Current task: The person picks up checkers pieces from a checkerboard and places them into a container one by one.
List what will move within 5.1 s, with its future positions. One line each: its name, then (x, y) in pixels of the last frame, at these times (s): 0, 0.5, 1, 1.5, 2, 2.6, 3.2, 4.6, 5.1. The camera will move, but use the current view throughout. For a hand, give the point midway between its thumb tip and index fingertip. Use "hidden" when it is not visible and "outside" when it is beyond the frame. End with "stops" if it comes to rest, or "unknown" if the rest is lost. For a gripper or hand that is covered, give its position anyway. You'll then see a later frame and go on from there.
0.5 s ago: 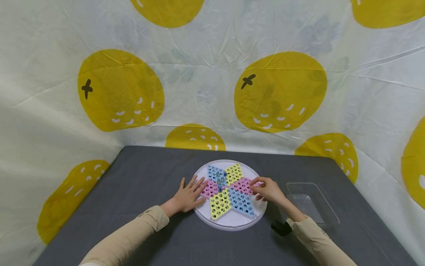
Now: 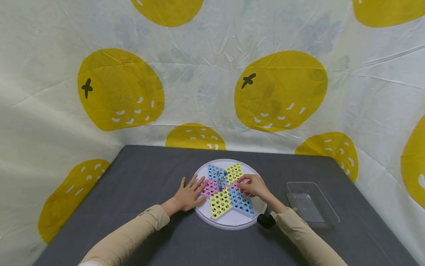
clear glass marble: (224, 180) (224, 180) (224, 180) (224, 180) (223, 180) (224, 179) (228, 181) (239, 188) (249, 192)
right hand: (242, 185) (234, 183) (230, 181) (227, 181) (227, 181) (227, 181) (233, 183) (245, 191) (255, 194)

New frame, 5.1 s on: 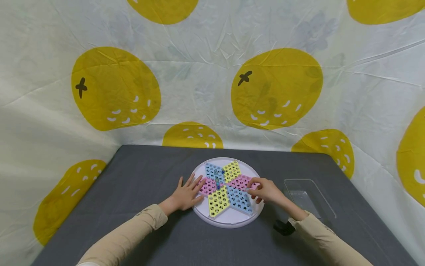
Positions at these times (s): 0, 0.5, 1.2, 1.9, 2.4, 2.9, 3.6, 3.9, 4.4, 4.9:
clear glass marble: (246, 190) (264, 191) (285, 196) (306, 195) (312, 196) (302, 214) (302, 214) (302, 214) hidden hidden
right hand: (252, 192) (269, 193) (291, 197) (312, 198) (318, 198) (318, 198) (309, 197) (301, 196) (287, 191) (270, 188)

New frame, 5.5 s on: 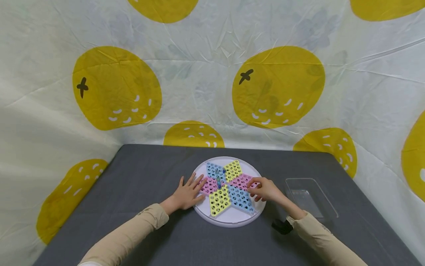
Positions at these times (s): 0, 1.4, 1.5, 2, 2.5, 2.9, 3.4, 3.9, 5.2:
dark blue marble: (219, 186) (219, 186) (219, 186) (219, 186) (219, 186) (219, 186) (220, 186) (227, 187) (253, 194)
right hand: (252, 191) (228, 192) (227, 192) (225, 191) (224, 189) (224, 189) (226, 189) (233, 192) (259, 196)

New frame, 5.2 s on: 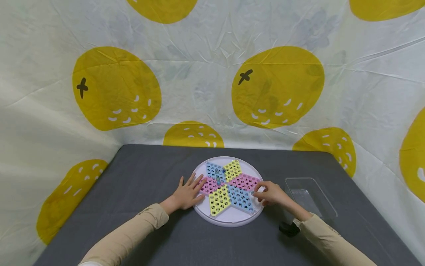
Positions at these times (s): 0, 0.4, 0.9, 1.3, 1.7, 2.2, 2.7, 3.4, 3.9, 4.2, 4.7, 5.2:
dark blue marble: (253, 194) (263, 193) (274, 192) (282, 192) (296, 192) (307, 193) (313, 196) (302, 208) stops
right hand: (259, 196) (269, 195) (279, 194) (289, 194) (301, 195) (314, 197) (318, 198) (318, 198) (309, 193) (300, 192) (281, 188) (265, 188)

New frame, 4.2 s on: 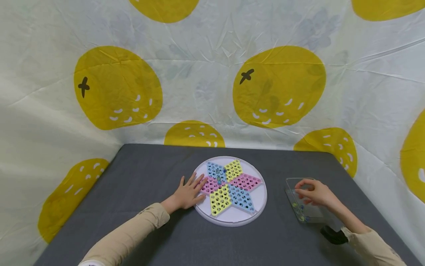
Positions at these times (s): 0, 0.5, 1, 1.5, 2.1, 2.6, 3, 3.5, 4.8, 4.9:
right hand: (301, 192) (282, 188) (266, 188) (251, 187) (237, 187) (233, 186) (230, 186) stops

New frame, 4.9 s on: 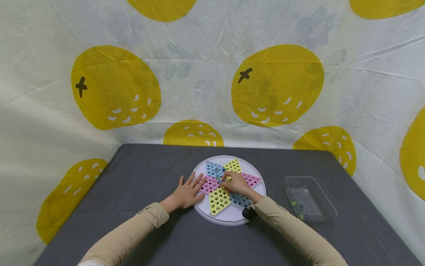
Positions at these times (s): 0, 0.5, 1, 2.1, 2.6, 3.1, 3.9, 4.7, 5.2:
light blue marble: (220, 181) (227, 184) (237, 188) (263, 195) (275, 197) (284, 197) (307, 195) (312, 194) (301, 201)
right hand: (225, 185) (231, 188) (242, 191) (269, 197) (279, 200) (290, 200) (312, 198) (318, 197) (315, 195)

